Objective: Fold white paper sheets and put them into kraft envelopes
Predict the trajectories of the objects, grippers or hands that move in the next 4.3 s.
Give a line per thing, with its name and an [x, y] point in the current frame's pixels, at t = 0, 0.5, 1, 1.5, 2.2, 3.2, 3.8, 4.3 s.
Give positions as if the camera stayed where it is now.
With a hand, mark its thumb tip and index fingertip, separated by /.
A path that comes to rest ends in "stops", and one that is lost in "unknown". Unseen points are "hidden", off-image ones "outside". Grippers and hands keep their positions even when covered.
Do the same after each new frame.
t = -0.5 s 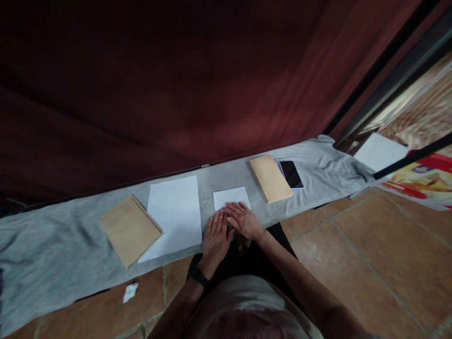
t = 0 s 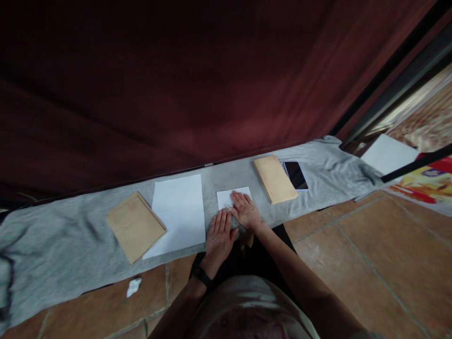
folded white paper: [234, 199] [233, 200] [235, 199] [236, 196] [234, 208] [239, 205] [234, 208] [236, 209]
left hand: [235, 230]/[231, 214] [235, 229]/[230, 214] [235, 225]/[232, 212] [225, 210]/[230, 201] [228, 205]/[232, 194] [231, 215]/[229, 217] [222, 206]/[220, 207] [223, 206]/[223, 206]
right hand: [231, 210]/[231, 196] [245, 205]/[251, 192] [250, 199]/[250, 195] [250, 197]/[248, 199] [240, 208]/[234, 202] [249, 200]/[248, 199] [249, 207]/[250, 207] [228, 223]/[227, 208]

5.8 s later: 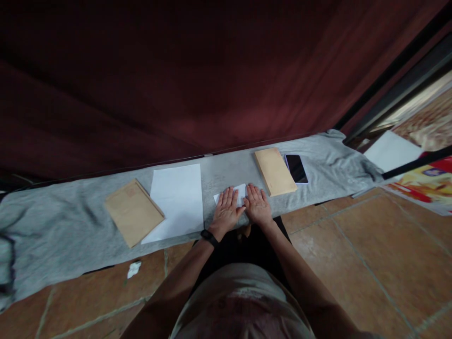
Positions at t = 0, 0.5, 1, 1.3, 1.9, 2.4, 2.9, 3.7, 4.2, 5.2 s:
left hand: [243, 208]/[237, 192] [237, 211]/[231, 195] [232, 213]/[228, 197] [228, 213]/[227, 198] [228, 214]/[224, 199] [225, 214]/[223, 199] [247, 219]/[246, 202] [223, 207]/[218, 194] [221, 198]/[220, 194] [227, 202]/[221, 191]
right hand: [245, 200]/[247, 187] [246, 200]/[248, 187] [246, 200]/[248, 187] [229, 213]/[226, 201] [241, 198]/[243, 185] [244, 209]/[243, 195] [245, 221]/[242, 207] [244, 218]/[249, 202] [244, 218]/[248, 203] [246, 204]/[242, 207]

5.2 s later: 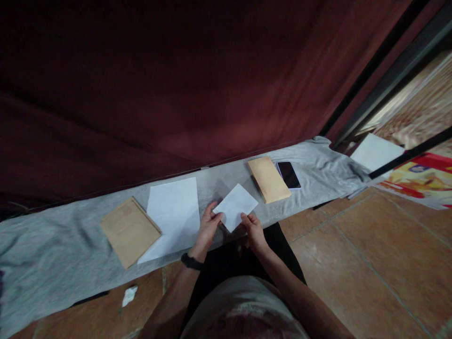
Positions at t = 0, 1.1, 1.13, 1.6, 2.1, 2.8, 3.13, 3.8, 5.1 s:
left hand: [224, 213]/[217, 203] [219, 205]/[216, 194] [222, 207]/[219, 196] [237, 220]/[234, 205] [236, 217]/[233, 202] [238, 222]/[242, 210] [239, 223]/[242, 211] [235, 224]/[229, 209] [233, 216]/[231, 203]
right hand: [242, 214]/[238, 217] [250, 209]/[248, 209] [250, 209]/[248, 209] [249, 210]/[249, 211] [249, 210]/[250, 212] [228, 209]/[224, 204] [230, 207]/[226, 201] [232, 209]/[230, 199] [240, 208]/[245, 195]

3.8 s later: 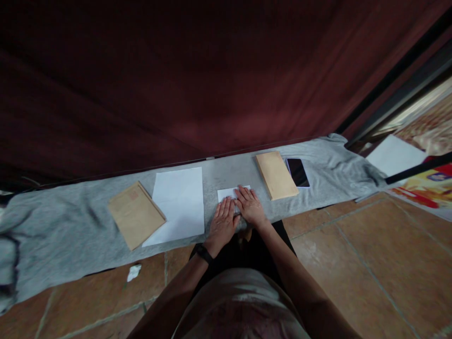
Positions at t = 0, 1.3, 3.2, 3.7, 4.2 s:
kraft envelope: [136, 216] [136, 216] [129, 215] [131, 219] [135, 203]
left hand: [238, 217]/[233, 202] [237, 209]/[235, 196] [150, 226]/[120, 228] [130, 232]/[125, 236] [144, 222]/[131, 223]
right hand: [236, 202]/[235, 192] [245, 202]/[250, 189] [234, 212]/[231, 200] stops

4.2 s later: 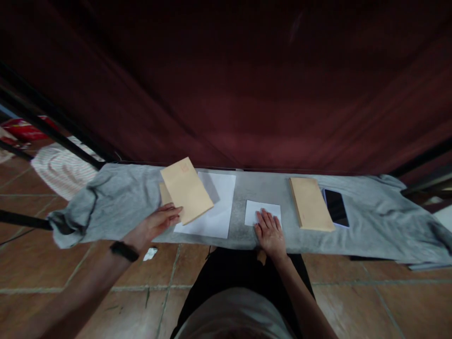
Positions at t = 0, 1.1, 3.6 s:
kraft envelope: [186, 190] [226, 212] [250, 240]
left hand: [183, 209]/[174, 206] [241, 229]/[236, 226] [241, 255]/[259, 230]
right hand: [257, 226]/[257, 213] [249, 219]/[245, 219] [239, 234]/[239, 222]

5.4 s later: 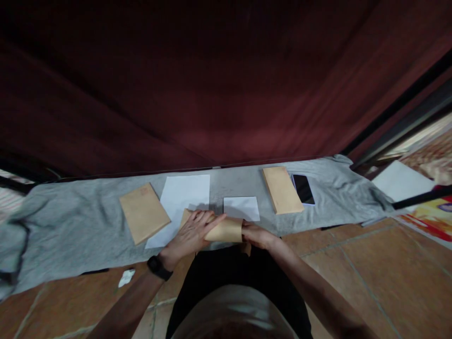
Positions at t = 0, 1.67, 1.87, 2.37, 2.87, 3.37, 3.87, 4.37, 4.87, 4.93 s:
folded white paper: [241, 209] [255, 204] [248, 212] [248, 212] [242, 214] [241, 214] [242, 215] [243, 214] hidden hidden
kraft envelope: [213, 228] [206, 219] [205, 219] [206, 219] [211, 220] [215, 220] [215, 220] [216, 218] [231, 193] [232, 193]
left hand: [208, 235]/[224, 215] [209, 231]/[207, 204] [210, 231]/[207, 204] [210, 232]/[208, 205] [215, 235]/[214, 206] [219, 236]/[219, 207] [219, 235]/[220, 207] [218, 232]/[222, 206] [221, 214]/[207, 197] [220, 211]/[208, 200]
right hand: [233, 228]/[229, 225] [268, 210]/[266, 211] [264, 212]/[262, 215] [264, 214]/[262, 217] [247, 217]/[244, 218] [239, 219]/[235, 223] [240, 220]/[239, 220] [242, 220]/[242, 213] [251, 211]/[249, 210] [251, 211]/[250, 210]

